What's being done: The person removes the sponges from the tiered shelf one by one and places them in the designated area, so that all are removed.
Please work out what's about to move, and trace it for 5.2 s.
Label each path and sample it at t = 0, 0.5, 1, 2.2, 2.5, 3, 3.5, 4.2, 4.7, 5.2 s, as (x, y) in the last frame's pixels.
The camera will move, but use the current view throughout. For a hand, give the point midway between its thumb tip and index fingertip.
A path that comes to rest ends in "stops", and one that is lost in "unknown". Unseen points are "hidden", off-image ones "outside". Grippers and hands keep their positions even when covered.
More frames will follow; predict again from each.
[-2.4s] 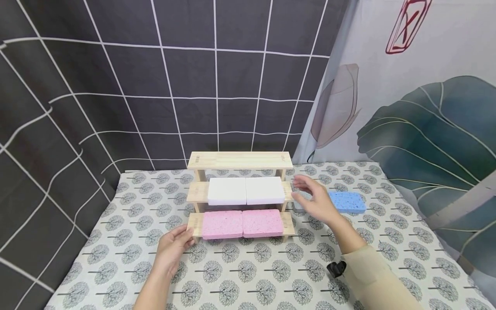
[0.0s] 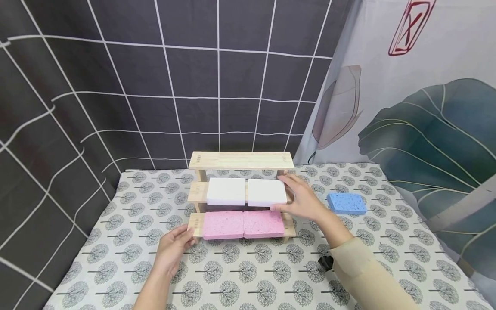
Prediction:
white sponge: (267, 192) (275, 191) (284, 192) (302, 196) (307, 197) (316, 199) (320, 213) (320, 226) stops
right hand: (278, 192) (285, 191) (294, 194) (313, 198) (317, 199) (327, 202) (330, 215) (330, 228) (331, 220) (326, 204)

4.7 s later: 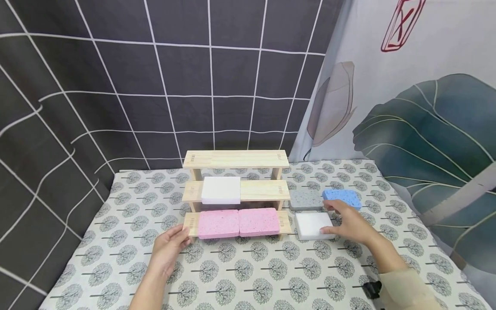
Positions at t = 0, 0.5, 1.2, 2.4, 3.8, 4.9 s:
right hand: (326, 217) (321, 201) (311, 196) (282, 194) (258, 190) (243, 186)

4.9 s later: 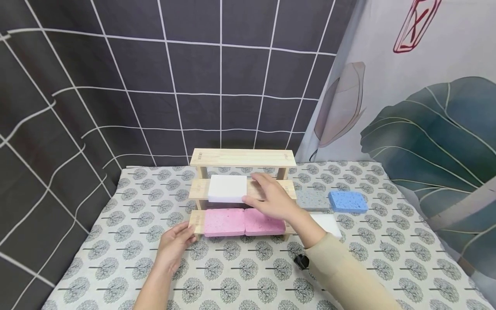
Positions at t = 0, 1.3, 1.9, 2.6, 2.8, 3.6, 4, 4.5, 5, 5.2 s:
white sponge: (228, 188) (231, 187) (238, 187) (250, 192) (255, 192) (268, 192) (275, 190) (282, 190) (290, 192) (292, 193)
right hand: (250, 186) (241, 187) (247, 188) (258, 193) (263, 195) (276, 196) (284, 193) (290, 193) (297, 195) (300, 196)

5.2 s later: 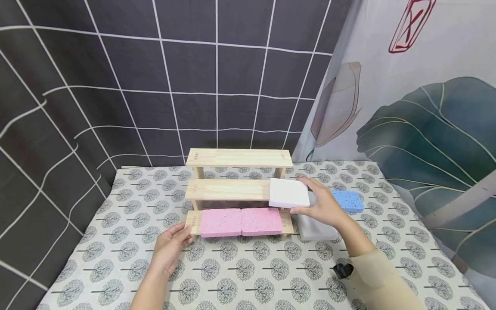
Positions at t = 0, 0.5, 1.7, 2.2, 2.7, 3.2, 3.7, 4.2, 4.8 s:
white sponge: (289, 193) (297, 194) (313, 197) (319, 200) (326, 206) (339, 210) (356, 217) (360, 223) (355, 224)
right hand: (297, 196) (305, 197) (322, 201) (327, 203) (335, 209) (348, 213) (365, 219) (369, 226) (367, 224)

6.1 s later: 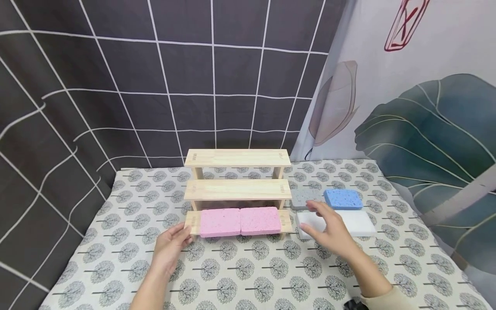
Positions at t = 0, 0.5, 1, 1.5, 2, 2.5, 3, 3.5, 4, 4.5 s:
pink sponge: (260, 220) (260, 220) (260, 220) (261, 221) (262, 220) (271, 223) (283, 230) (297, 235) (313, 244) (323, 252)
right hand: (307, 214) (287, 220) (282, 218) (273, 218) (272, 220) (282, 224) (295, 230) (309, 237) (324, 246) (333, 253)

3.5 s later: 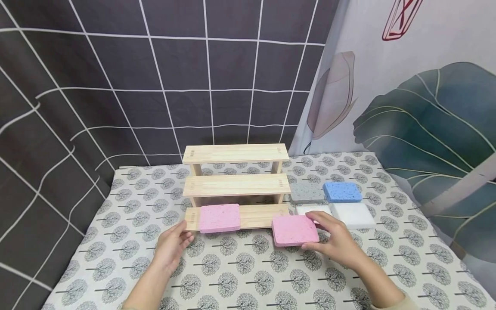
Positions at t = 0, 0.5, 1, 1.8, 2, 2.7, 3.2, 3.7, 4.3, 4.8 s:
pink sponge: (295, 230) (310, 238) (320, 246) (323, 255) stops
right hand: (308, 231) (323, 239) (332, 246) (337, 238) (332, 230) (303, 214) (284, 213) (268, 212) (257, 213) (250, 214)

